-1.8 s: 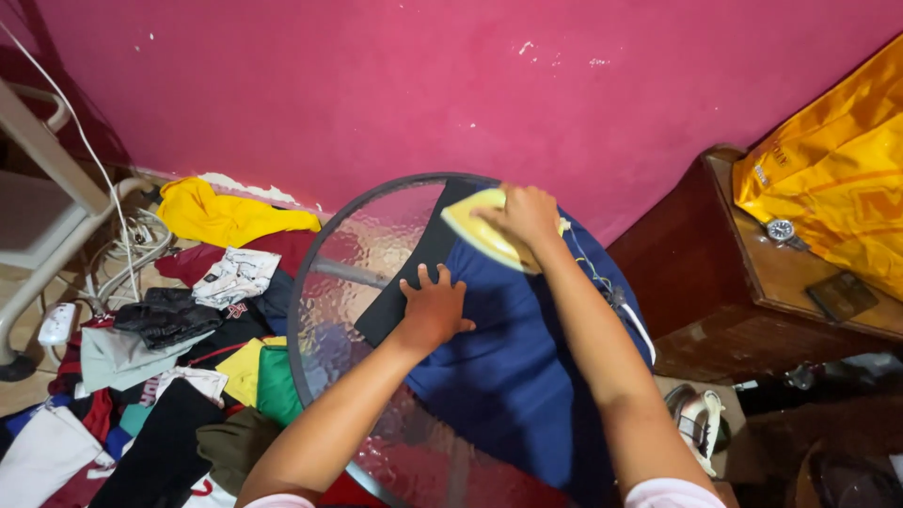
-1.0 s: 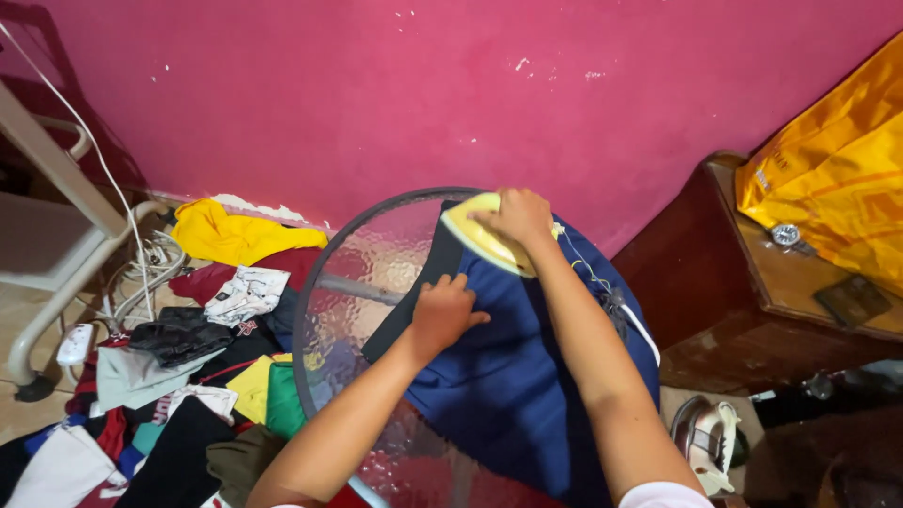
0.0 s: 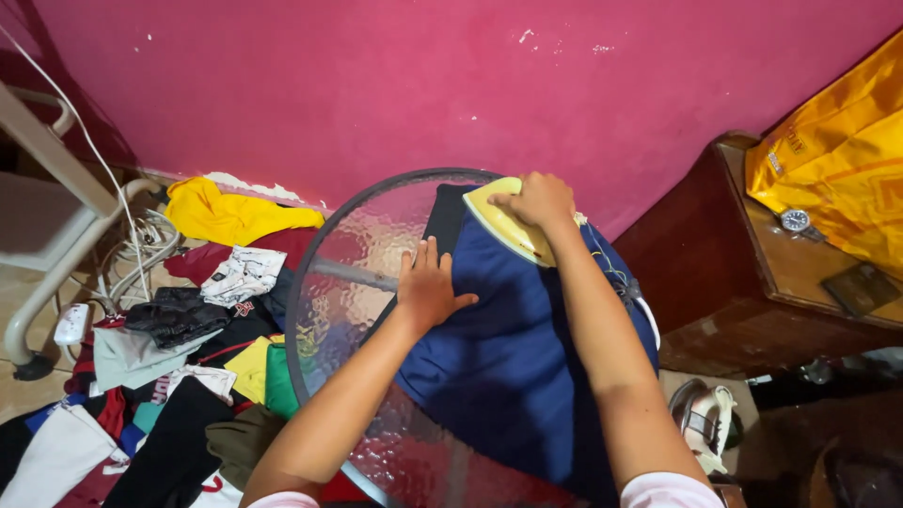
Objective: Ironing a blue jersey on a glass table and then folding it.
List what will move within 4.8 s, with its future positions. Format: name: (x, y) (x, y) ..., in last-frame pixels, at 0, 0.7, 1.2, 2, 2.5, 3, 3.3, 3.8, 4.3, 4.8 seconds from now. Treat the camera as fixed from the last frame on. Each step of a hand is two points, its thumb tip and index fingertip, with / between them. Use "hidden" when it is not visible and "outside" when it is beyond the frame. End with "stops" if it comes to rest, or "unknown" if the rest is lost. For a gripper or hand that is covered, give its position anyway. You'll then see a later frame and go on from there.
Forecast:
yellow clothes iron: (515, 222) (513, 239) (510, 238) (518, 237) (522, 252) (516, 244) (506, 222) (505, 213) (487, 217) (487, 232)
left hand: (478, 300)/(444, 257) (473, 306)/(438, 248) (472, 306)/(433, 246) (478, 257)/(451, 233) (469, 266)/(444, 210) (470, 272)/(437, 205) (473, 272)/(438, 206) (469, 236)/(438, 207) (433, 211)/(413, 196) (422, 213)/(427, 204)
right hand: (488, 202)/(516, 197) (489, 221)/(519, 215) (483, 218)/(511, 209) (490, 222)/(517, 211) (497, 247)/(517, 232) (492, 234)/(516, 221) (477, 201)/(511, 196) (481, 188)/(515, 188) (458, 201)/(488, 193) (461, 225)/(488, 212)

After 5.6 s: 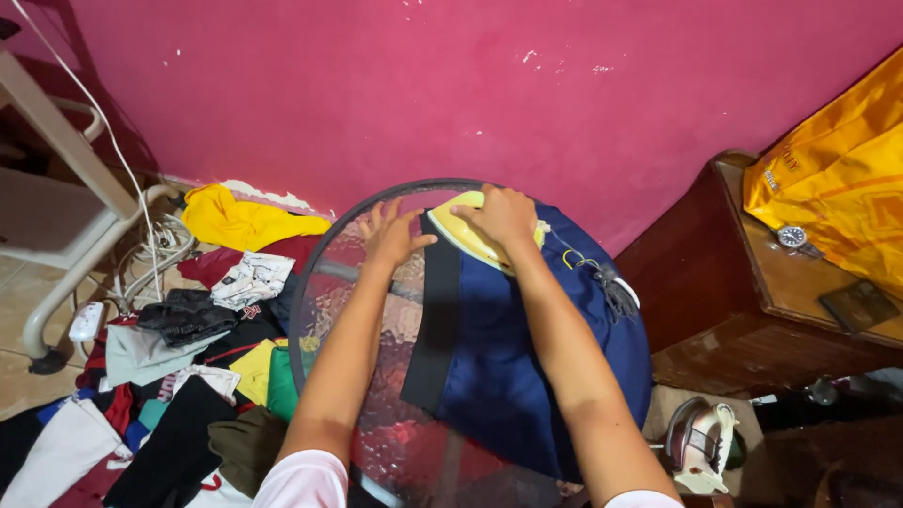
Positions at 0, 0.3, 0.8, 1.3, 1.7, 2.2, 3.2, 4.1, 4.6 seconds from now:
yellow clothes iron: (478, 229) (475, 226) (480, 233) (502, 235) (501, 239) (500, 241) (520, 256) (499, 253) (504, 243)
left hand: (435, 238)/(422, 212) (434, 239)/(420, 212) (432, 239)/(427, 203) (460, 248)/(441, 213) (464, 262)/(436, 219) (464, 262)/(436, 220) (466, 284)/(437, 219) stops
right hand: (450, 212)/(480, 204) (446, 206)/(479, 201) (454, 208)/(486, 205) (477, 209)/(509, 209) (470, 215)/(501, 210) (471, 214)/(502, 211) (492, 236)/(520, 231) (472, 225)/(500, 222) (476, 224)/(505, 218)

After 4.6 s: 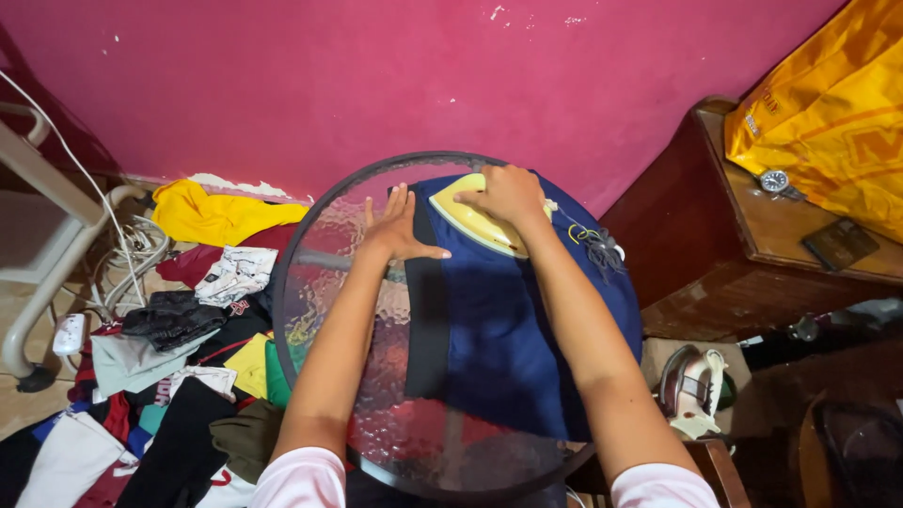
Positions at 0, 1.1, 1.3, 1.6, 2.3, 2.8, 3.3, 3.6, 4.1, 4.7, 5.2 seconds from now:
yellow clothes iron: (484, 214) (489, 226) (481, 212) (503, 239) (491, 225) (476, 209) (492, 198) (511, 199) (502, 217) (499, 240) (507, 252)
left hand: (450, 257)/(412, 193) (451, 258)/(412, 193) (450, 256)/(411, 192) (451, 256)/(413, 192) (449, 260)/(408, 193) (451, 264)/(410, 196) (452, 245)/(417, 200) (448, 265)/(416, 200) (447, 265)/(415, 197) (448, 270)/(415, 198) (446, 277)/(413, 201)
right hand: (453, 197)/(483, 188) (460, 218)/(484, 201) (449, 201)/(477, 185) (473, 235)/(493, 218) (461, 218)/(484, 202) (445, 193)/(470, 180) (469, 170)/(499, 157) (490, 169)/(512, 164) (474, 198)/(503, 189) (471, 236)/(491, 221) (480, 254)/(496, 235)

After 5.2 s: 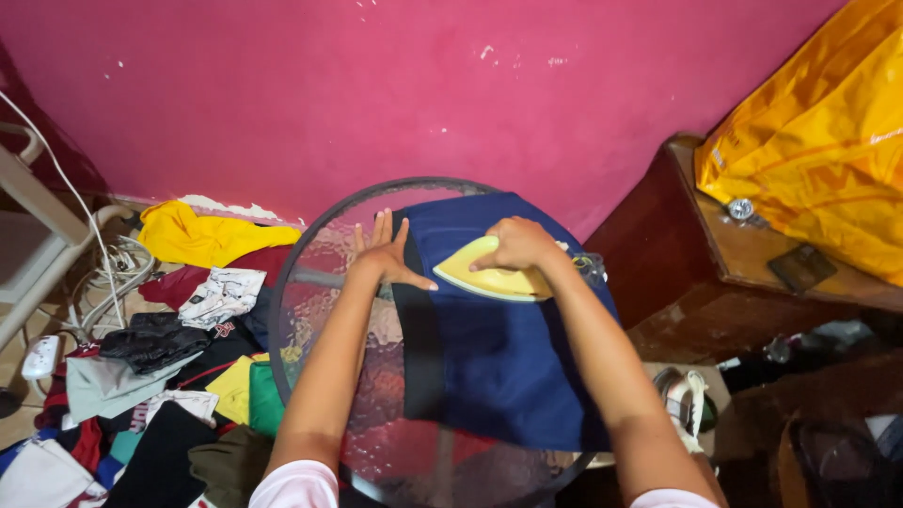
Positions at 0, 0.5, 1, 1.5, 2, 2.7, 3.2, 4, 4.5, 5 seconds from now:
yellow clothes iron: (495, 270) (491, 265) (510, 257) (485, 247) (482, 234) (470, 248) (511, 230) (467, 254) (492, 266) (530, 257)
blue basketball jersey: (505, 322) (504, 315) (506, 317) (510, 313) (514, 316) (508, 320) (496, 313) stops
left hand: (437, 294)/(405, 221) (432, 295)/(397, 225) (437, 269)/(416, 231) (442, 282)/(402, 217) (444, 286)/(405, 218) (447, 266)/(404, 228) (418, 273)/(375, 228) (422, 268)/(408, 221) (442, 300)/(406, 234) (440, 289)/(395, 238)
right hand: (469, 270)/(484, 254) (462, 261)/(483, 248) (512, 246)/(530, 214) (506, 248)/(512, 220) (496, 234)/(504, 210) (485, 251)/(492, 222) (521, 237)/(531, 206) (487, 255)/(489, 223) (510, 272)/(516, 237) (548, 265)/(556, 232)

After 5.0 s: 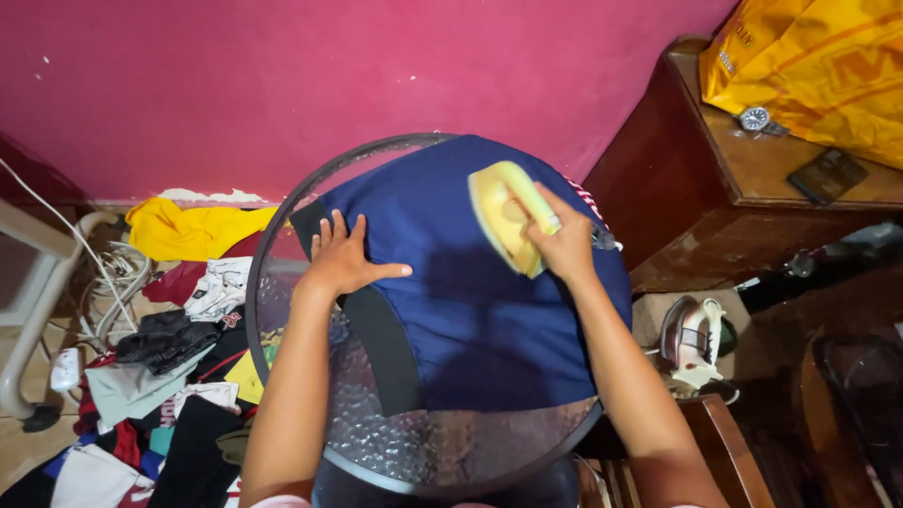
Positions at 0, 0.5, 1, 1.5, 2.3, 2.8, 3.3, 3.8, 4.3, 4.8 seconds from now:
yellow clothes iron: (511, 217) (457, 211) (475, 228) (467, 239) (451, 214) (385, 265) (409, 287) (469, 248) (503, 217) (470, 270)
blue basketball jersey: (473, 279) (480, 269) (452, 321) (447, 330) (443, 331) (444, 333) (444, 328) (442, 323) (439, 327) (438, 330)
left hand: (412, 269)/(360, 218) (433, 274)/(393, 213) (411, 425)/(357, 340) (377, 366)/(320, 312) (310, 288)/(268, 272) (281, 293)/(258, 276) (276, 288)/(256, 274) (276, 273)/(259, 261) (396, 386)/(361, 324) (385, 455)/(323, 352)
right hand: (531, 224)/(536, 185) (481, 215)/(480, 176) (500, 236)/(499, 194) (490, 246)/(488, 207) (470, 220)/(472, 182) (411, 259)/(401, 226) (442, 280)/(424, 246) (494, 254)/(488, 216) (517, 223)/(524, 188) (499, 272)/(490, 240)

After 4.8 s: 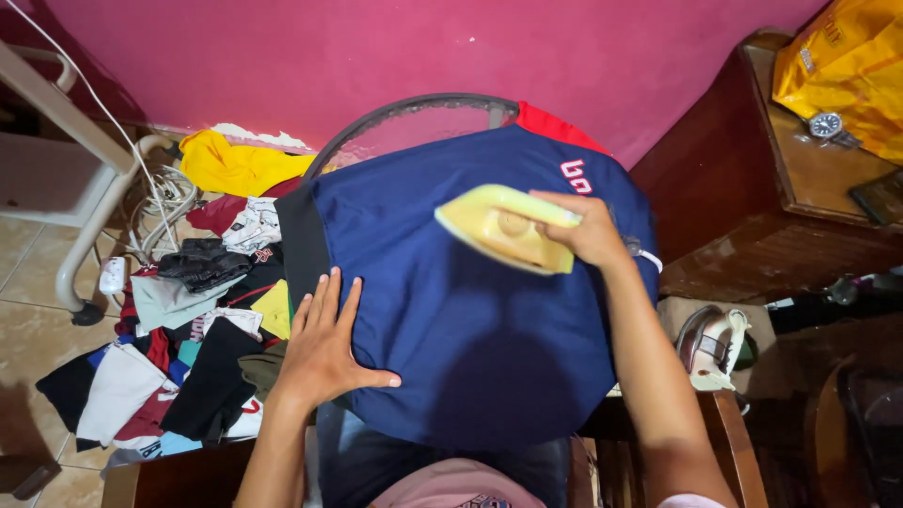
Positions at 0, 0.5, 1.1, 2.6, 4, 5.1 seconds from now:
yellow clothes iron: (508, 229) (498, 258) (492, 239) (488, 185) (487, 214) (500, 188)
blue basketball jersey: (468, 279) (468, 283) (469, 285) (467, 283) (467, 278) (480, 260)
left hand: (402, 385)/(358, 281) (398, 387)/(352, 283) (398, 384)/(353, 281) (389, 251)/(343, 179) (375, 183)/(346, 155) (380, 267)/(334, 223)
right hand: (536, 235)/(533, 202) (532, 259)/(524, 228) (525, 244)/(517, 212) (502, 192)/(511, 154) (516, 214)/(517, 180) (521, 193)/(523, 157)

